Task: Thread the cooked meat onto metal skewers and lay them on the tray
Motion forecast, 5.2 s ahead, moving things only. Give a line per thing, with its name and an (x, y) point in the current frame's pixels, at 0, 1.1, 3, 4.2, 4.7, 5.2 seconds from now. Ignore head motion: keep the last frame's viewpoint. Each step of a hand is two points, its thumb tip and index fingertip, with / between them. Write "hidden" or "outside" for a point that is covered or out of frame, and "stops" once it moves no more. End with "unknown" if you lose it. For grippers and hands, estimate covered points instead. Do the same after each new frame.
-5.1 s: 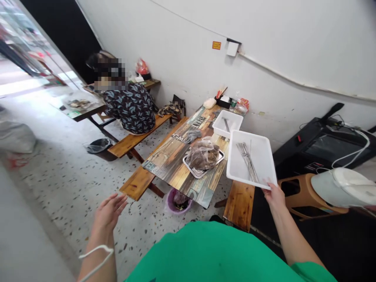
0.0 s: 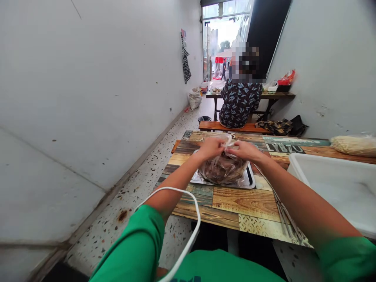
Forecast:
rectangular metal tray: (223, 175) (223, 175) (205, 147) (211, 144) stops
plastic bag of cooked meat: (223, 164) (225, 157) (253, 142) (216, 177) stops
left hand: (223, 147)/(225, 148) (215, 153)/(216, 151) (204, 160)/(205, 159) (199, 159)/(191, 159) (204, 172)/(202, 165) (193, 196)/(189, 173)
right hand: (227, 151)/(232, 151) (230, 120)/(234, 118) (274, 86)/(281, 84) (250, 169)/(248, 164) (251, 183)/(246, 177) (233, 197)/(229, 185)

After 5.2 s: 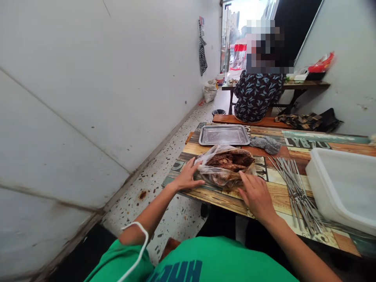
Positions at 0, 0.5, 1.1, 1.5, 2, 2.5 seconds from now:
bundle of metal skewers: (295, 194) (295, 194) (295, 194) (298, 188) (296, 187) (295, 183)
plastic bag of cooked meat: (226, 166) (229, 167) (234, 171) stops
left hand: (203, 182)/(201, 161) (205, 175)/(210, 170) (232, 158)/(228, 156) (232, 158)/(230, 156) (227, 151)/(225, 152) (228, 158)/(228, 154)
right hand: (243, 185)/(240, 174) (237, 191)/(234, 190) (237, 201)/(234, 201) (287, 197)/(289, 201) (297, 195)/(294, 201) (301, 193)/(295, 196)

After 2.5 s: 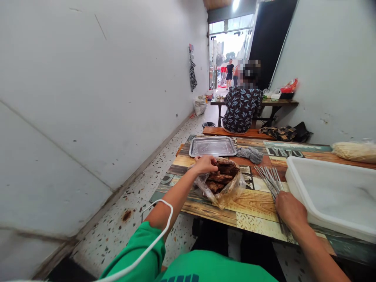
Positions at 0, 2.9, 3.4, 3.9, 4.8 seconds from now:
piece of cooked meat: hidden hidden hidden (224, 177) (215, 155)
left hand: (216, 168)/(216, 165) (256, 262)/(266, 255) unknown
right hand: (283, 198)/(278, 202) (272, 199)/(270, 198) (274, 201)/(273, 200) (275, 204)/(272, 203) (260, 213)/(256, 200)

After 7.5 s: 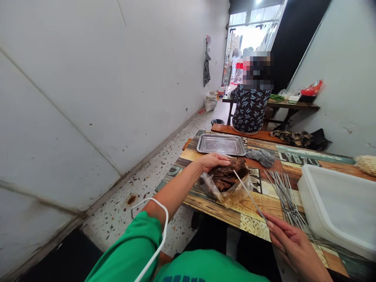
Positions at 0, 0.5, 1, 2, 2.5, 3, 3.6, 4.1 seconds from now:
single metal skewer: (257, 208) (256, 207) (255, 207) (254, 202) (282, 199) (283, 201) (278, 203) (265, 210)
piece of cooked meat: (229, 167) (230, 167) (231, 167) (234, 173) (268, 166) (265, 168) (259, 175) (242, 180)
piece of cooked meat: hidden hidden hidden hidden (237, 168) (236, 166) (237, 153) (229, 166)
left hand: (232, 165)/(233, 165) (233, 165)/(233, 166) (233, 165)/(231, 166) (237, 168)/(235, 168) (228, 170)/(233, 166) (240, 174)/(242, 169) (240, 151)/(241, 151) (235, 164)/(237, 162)
right hand: (267, 221)/(256, 213) (262, 218)/(251, 211) (260, 216)/(248, 208) (259, 208)/(249, 200) (286, 206)/(277, 196) (288, 211)/(277, 199) (288, 220)/(277, 209) (270, 216)/(257, 208)

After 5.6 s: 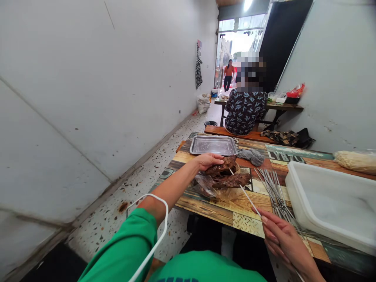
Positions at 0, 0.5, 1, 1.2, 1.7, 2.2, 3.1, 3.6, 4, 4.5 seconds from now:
single metal skewer: (256, 208) (253, 206) (250, 204) (250, 204) (250, 200) (247, 197) (246, 197) (244, 193) (244, 185) (242, 150)
piece of cooked meat: (234, 181) (233, 179) (232, 178) (232, 177) (233, 176) (232, 173) (230, 174) (234, 176) (231, 172) (229, 142)
piece of cooked meat: (222, 166) (225, 166) (225, 167) (226, 166) (226, 165) (226, 162) (226, 163) (227, 166) (225, 163) (226, 139)
left hand: (226, 164)/(228, 161) (227, 166)/(230, 164) (227, 166)/(229, 163) (228, 166)/(229, 163) (228, 164)/(229, 162) (228, 162)/(228, 160) (228, 160)/(228, 160) (230, 163)/(230, 163) (224, 153)/(221, 157) (221, 159)/(218, 159)
right hand: (261, 215)/(250, 209) (258, 214)/(247, 206) (255, 213)/(245, 203) (255, 213)/(245, 203) (254, 209)/(244, 199) (250, 204)/(241, 197) (250, 205)/(240, 199) (248, 200)/(239, 193) (248, 189)/(239, 185) (237, 145)/(238, 151)

